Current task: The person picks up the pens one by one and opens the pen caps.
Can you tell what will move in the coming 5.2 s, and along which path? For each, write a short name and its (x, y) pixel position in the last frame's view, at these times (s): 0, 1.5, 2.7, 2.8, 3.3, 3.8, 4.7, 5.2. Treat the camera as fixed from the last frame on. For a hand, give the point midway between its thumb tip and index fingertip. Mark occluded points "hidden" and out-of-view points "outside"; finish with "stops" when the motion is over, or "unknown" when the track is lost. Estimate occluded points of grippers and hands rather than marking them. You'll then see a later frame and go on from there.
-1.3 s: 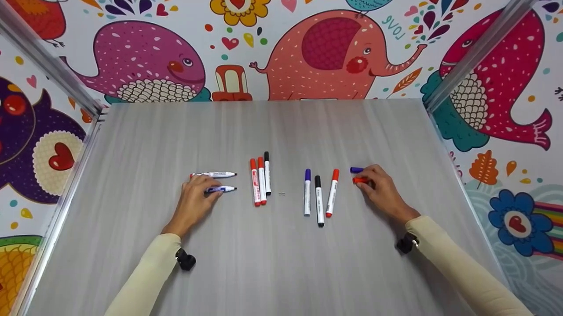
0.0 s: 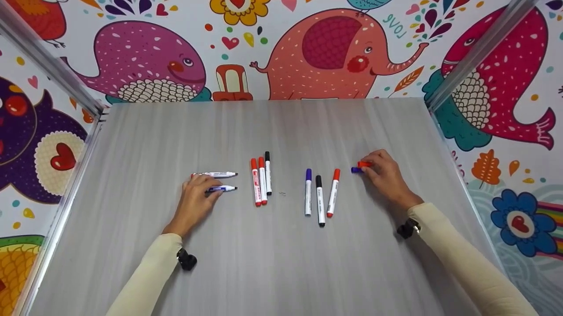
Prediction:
left hand: (222, 193) (222, 191) (235, 199) (236, 201) (241, 205) (245, 209) (254, 207) (256, 208)
right hand: (361, 170) (357, 168) (335, 168) (332, 168) (320, 164) (310, 163) (286, 168) (278, 170)

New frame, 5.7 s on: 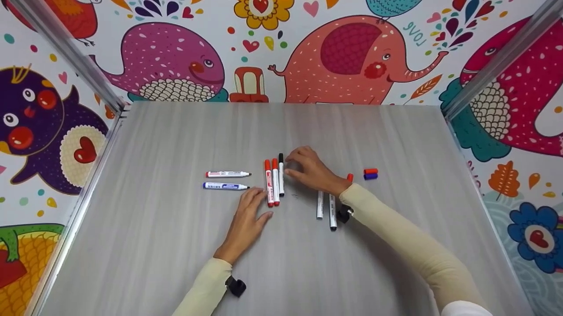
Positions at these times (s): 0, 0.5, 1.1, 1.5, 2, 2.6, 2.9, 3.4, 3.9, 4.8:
white marker with red label: (269, 183) (269, 183) (269, 183) (269, 183) (268, 184) (272, 184) (278, 186) (292, 192) (301, 196) (303, 198)
red marker cap: (267, 164) (267, 164) (267, 164) (267, 164) (266, 165) (271, 164) (276, 165) (291, 170) (299, 172) (304, 173)
left hand: (269, 207) (269, 206) (271, 205) (273, 203) (272, 202) (275, 202) (281, 203) (290, 206) (300, 209) (306, 209)
right hand: (284, 172) (280, 172) (271, 172) (266, 172) (263, 172) (267, 171) (274, 173) (287, 175) (296, 177) (299, 179)

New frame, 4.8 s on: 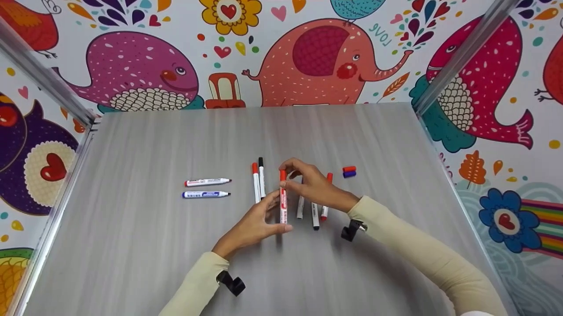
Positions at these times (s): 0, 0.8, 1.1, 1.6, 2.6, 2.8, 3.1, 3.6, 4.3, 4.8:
white marker with red label: (283, 200) (276, 201) (275, 201) (277, 201) (279, 200) (280, 200) (281, 200) (281, 201) (274, 198) (265, 197)
red marker cap: (283, 176) (292, 190) (293, 192) (294, 198) hidden hidden hidden hidden (301, 191) (303, 195)
left hand: (287, 211) (284, 207) (284, 208) (283, 208) (286, 206) (284, 207) (284, 207) (286, 206) (278, 204) (271, 203)
right hand: (279, 182) (283, 196) (284, 198) (286, 204) (286, 207) (285, 206) (286, 206) (286, 207) (297, 200) (296, 204)

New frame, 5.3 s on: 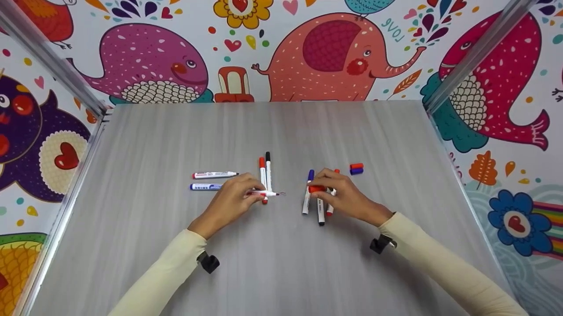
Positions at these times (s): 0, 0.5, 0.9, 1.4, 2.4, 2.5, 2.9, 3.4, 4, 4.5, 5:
white marker with red label: (260, 193) (248, 196) (238, 199) (232, 200) (225, 200) (224, 201) (222, 200) (221, 200) (219, 200) (219, 199) (219, 195)
red marker cap: (316, 189) (322, 191) (328, 192) (332, 191) (346, 190) (347, 190) (350, 190) stops
left hand: (265, 200) (251, 201) (242, 205) (235, 206) (229, 205) (228, 206) (227, 205) (225, 206) (224, 206) (223, 205) (225, 199)
right hand: (309, 196) (318, 199) (323, 200) (328, 199) (342, 198) (343, 199) (345, 198) (348, 197) (349, 195) (349, 195) (351, 189)

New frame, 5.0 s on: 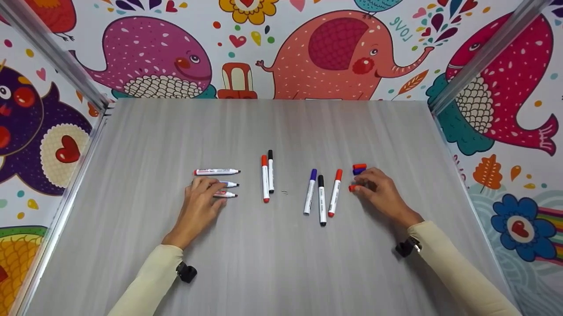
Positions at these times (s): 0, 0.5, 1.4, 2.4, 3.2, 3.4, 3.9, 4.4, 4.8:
left hand: (226, 197) (232, 196) (241, 201) (251, 203) (261, 203) (263, 204) (268, 202) stops
right hand: (353, 190) (354, 185) (344, 182) (328, 180) (312, 180) (307, 180) (299, 179) (296, 179) (290, 177)

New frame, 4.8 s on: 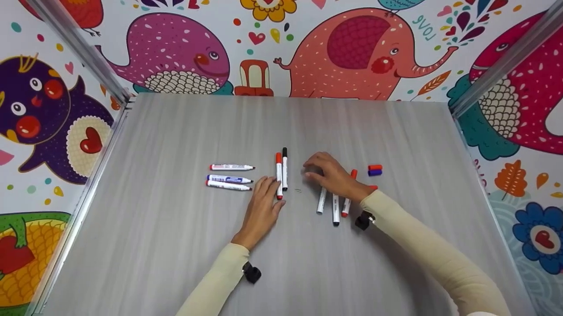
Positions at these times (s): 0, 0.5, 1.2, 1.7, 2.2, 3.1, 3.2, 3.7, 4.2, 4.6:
white marker with red cap: (279, 176) (279, 176) (279, 176) (278, 176) (279, 179) (280, 180) (281, 180) (289, 179) (300, 183) (307, 188)
left hand: (283, 196) (282, 195) (281, 195) (280, 195) (285, 197) (286, 196) (285, 195) (287, 193) (299, 196) (306, 200)
right hand: (304, 176) (293, 173) (283, 167) (275, 165) (273, 167) (274, 168) (275, 167) (286, 164) (299, 166) (300, 172)

